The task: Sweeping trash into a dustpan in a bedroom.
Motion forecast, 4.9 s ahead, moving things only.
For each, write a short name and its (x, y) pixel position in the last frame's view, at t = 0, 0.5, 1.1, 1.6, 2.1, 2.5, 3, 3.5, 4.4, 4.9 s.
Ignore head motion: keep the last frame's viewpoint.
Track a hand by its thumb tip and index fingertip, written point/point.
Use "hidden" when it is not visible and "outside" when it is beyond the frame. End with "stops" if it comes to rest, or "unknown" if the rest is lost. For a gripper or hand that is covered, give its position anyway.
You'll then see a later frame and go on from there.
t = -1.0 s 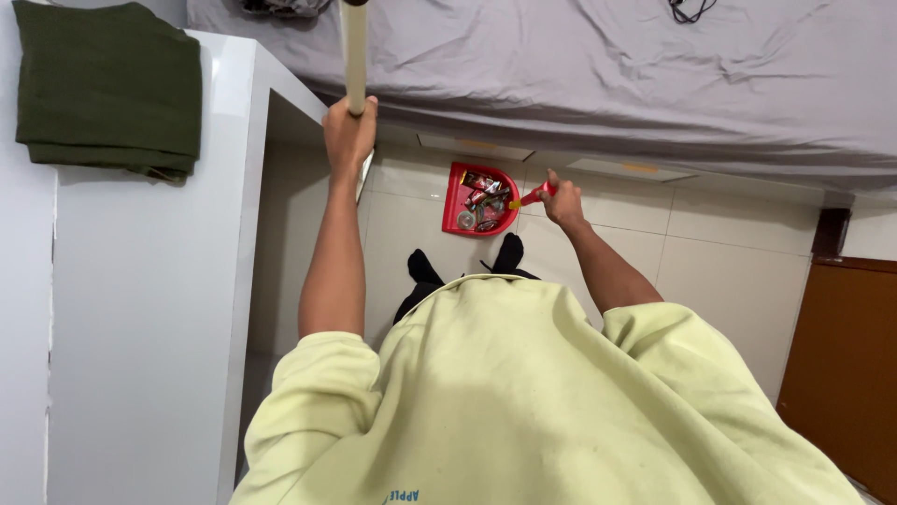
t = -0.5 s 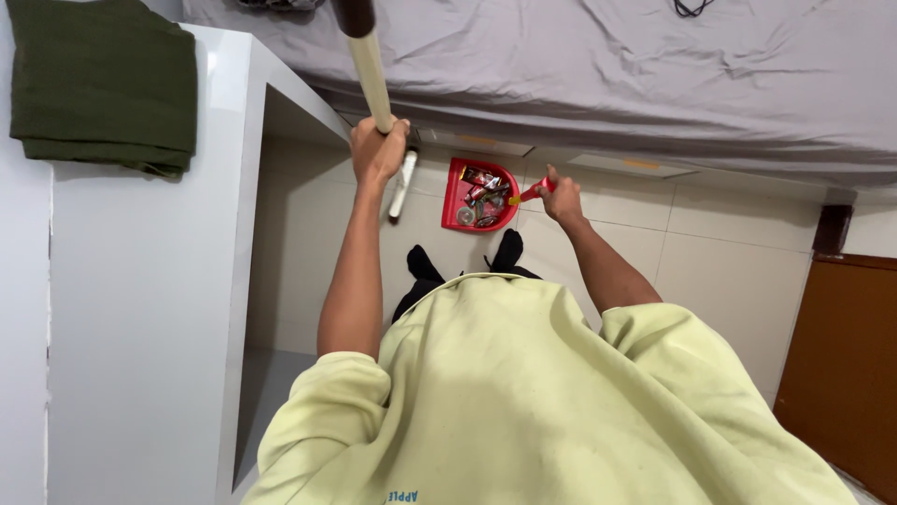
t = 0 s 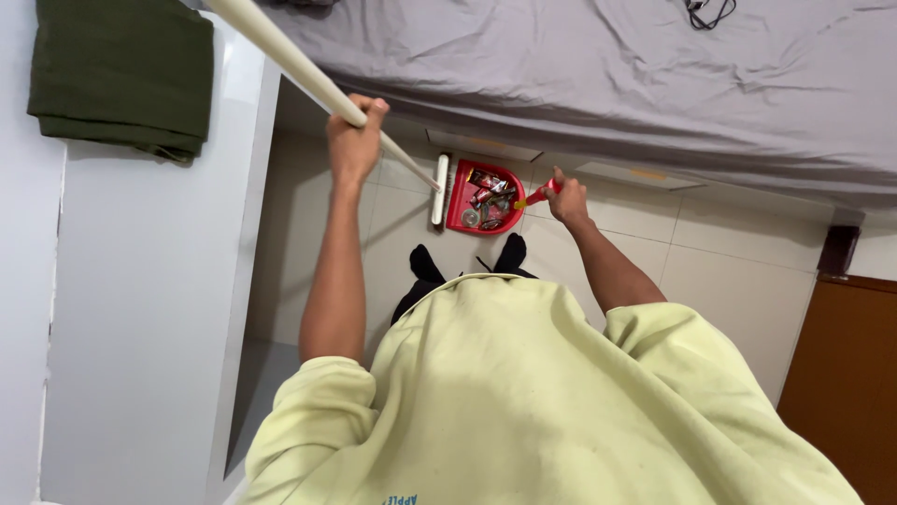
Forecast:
white long-handled broom: (362, 122) (330, 104) (406, 125) (359, 127) (306, 99) (340, 107) (405, 116) (308, 144) (337, 170) (373, 211)
left hand: (383, 102)/(378, 112) (353, 88)/(352, 99) (424, 114)/(420, 123) (374, 104)/(383, 122) (322, 75)/(329, 94) (356, 89)/(354, 100) (423, 104)/(426, 118) (320, 119)/(333, 134) (352, 154)/(361, 167) (379, 192)/(389, 203)

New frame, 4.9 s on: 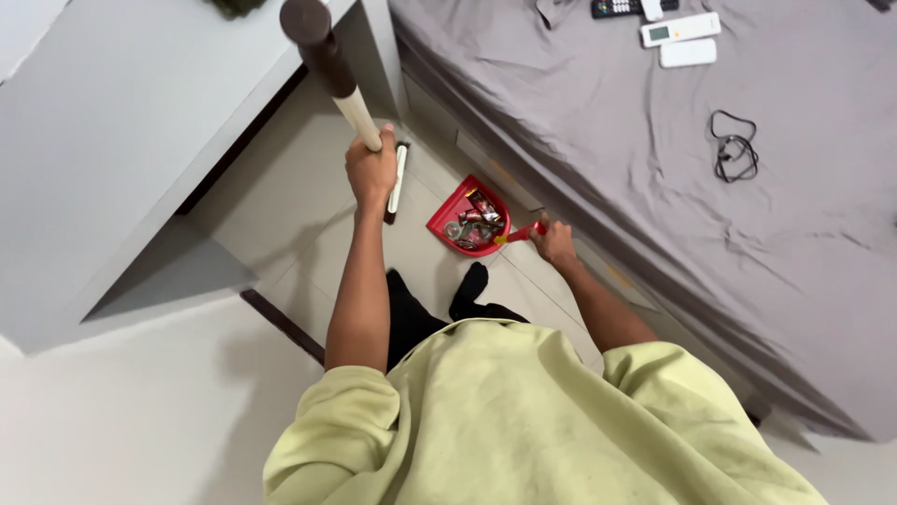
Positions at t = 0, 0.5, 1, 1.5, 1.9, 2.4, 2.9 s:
white long-handled broom: (373, 140) (245, 256) (147, 429) (185, 456) (255, 402) (240, 484) outside
red dustpan with trash: (471, 219) (450, 246) (410, 284) (393, 306) (383, 321) (383, 332) (348, 385)
left hand: (388, 126)/(391, 144) (256, 233)/(272, 241) (142, 402)/(169, 401) (183, 433)/(200, 428) (260, 385)/(270, 383) (231, 462)/(246, 450) outside
right hand: (528, 229)/(540, 216) (513, 233)/(520, 216) (465, 252)/(468, 232) (437, 264)/(435, 245) (424, 279)/(420, 261) (406, 289)/(398, 271) (321, 353)/(305, 343)

